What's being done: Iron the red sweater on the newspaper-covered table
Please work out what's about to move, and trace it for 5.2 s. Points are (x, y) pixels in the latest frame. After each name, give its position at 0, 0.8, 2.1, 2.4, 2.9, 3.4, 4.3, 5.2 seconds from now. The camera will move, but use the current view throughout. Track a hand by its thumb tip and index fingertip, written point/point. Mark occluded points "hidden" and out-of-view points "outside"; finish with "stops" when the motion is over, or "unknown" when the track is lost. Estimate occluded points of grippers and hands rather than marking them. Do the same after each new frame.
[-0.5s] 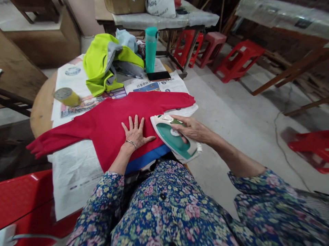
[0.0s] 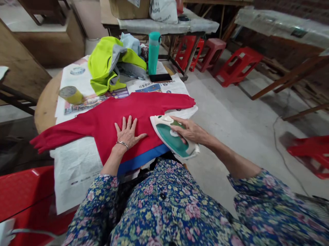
white and teal iron: (173, 135) (149, 140) (131, 111) (155, 104) (168, 126) (136, 145) (137, 141) (137, 132)
left hand: (145, 132)/(135, 119) (112, 132)/(109, 124) (112, 133)/(110, 125) (113, 133)/(110, 124) (113, 132)/(110, 123) (103, 132)/(106, 124) stops
right hand: (168, 127)/(164, 118) (140, 134)/(135, 124) (115, 98)/(118, 99) (145, 89)/(146, 91) (170, 124)/(163, 113) (135, 150)/(121, 142) (137, 145)/(125, 140) (128, 127)/(126, 122)

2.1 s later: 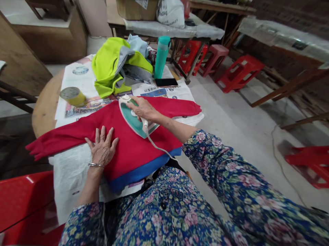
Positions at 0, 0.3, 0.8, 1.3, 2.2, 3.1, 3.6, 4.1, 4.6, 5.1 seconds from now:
white and teal iron: (136, 116) (161, 110) (176, 135) (143, 154) (144, 150) (143, 139) (145, 120) (144, 114) (125, 125) (123, 129)
left hand: (114, 138)/(112, 129) (116, 137)/(113, 128) (116, 137)/(113, 127) (106, 136)/(108, 128) (106, 137)/(109, 129) (105, 137)/(108, 128) (105, 137)/(108, 129) (105, 138)/(109, 130) (106, 139)/(107, 131) (91, 138)/(89, 130)
right hand: (121, 103)/(123, 103) (153, 94)/(153, 96) (179, 133)/(171, 120) (142, 160)/(126, 151) (144, 155)/(130, 148) (134, 134)/(131, 128) (132, 100)/(138, 103) (133, 97)/(137, 99) (110, 116)/(113, 116) (113, 126)/(108, 125)

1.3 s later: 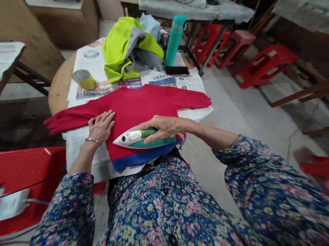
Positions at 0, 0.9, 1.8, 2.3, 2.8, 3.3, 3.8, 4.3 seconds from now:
white and teal iron: (145, 139) (147, 136) (147, 125) (150, 107) (150, 101) (131, 110) (129, 114) (129, 121)
left hand: (112, 121)/(115, 113) (112, 121)/(116, 114) (111, 121)/(115, 114) (112, 121)/(115, 115) (112, 122)/(116, 115) (112, 124)/(113, 116) (99, 121)/(98, 114) (98, 119)/(99, 115)
right hand: (144, 144)/(130, 134) (146, 139)/(134, 132) (138, 120)/(136, 114) (139, 86)/(145, 89) (140, 83)/(145, 86) (117, 100)/(120, 101) (119, 110)/(115, 109) (124, 123)/(112, 119)

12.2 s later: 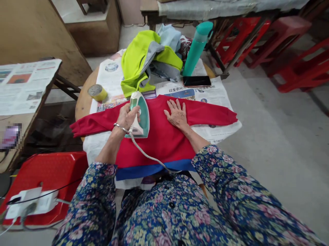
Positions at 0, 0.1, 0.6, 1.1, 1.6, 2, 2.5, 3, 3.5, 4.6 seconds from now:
white and teal iron: (138, 116) (131, 122) (125, 164) (126, 133) (130, 153) (138, 163) (136, 137) (150, 139) (129, 129) (127, 127)
left hand: (142, 107)/(137, 110) (132, 113)/(129, 118) (127, 156)/(125, 167) (128, 123)/(124, 130) (132, 143)/(128, 151) (141, 154)/(138, 162) (138, 127)/(134, 133) (154, 131)/(148, 136) (132, 119)/(127, 124) (130, 117)/(124, 122)
right hand: (164, 111)/(165, 102) (164, 111)/(165, 102) (165, 111)/(166, 102) (165, 111)/(166, 102) (153, 124)/(153, 113) (153, 124)/(150, 116) (159, 122)/(155, 112) (164, 120)/(161, 110) (162, 119)/(160, 111) (163, 120)/(164, 110)

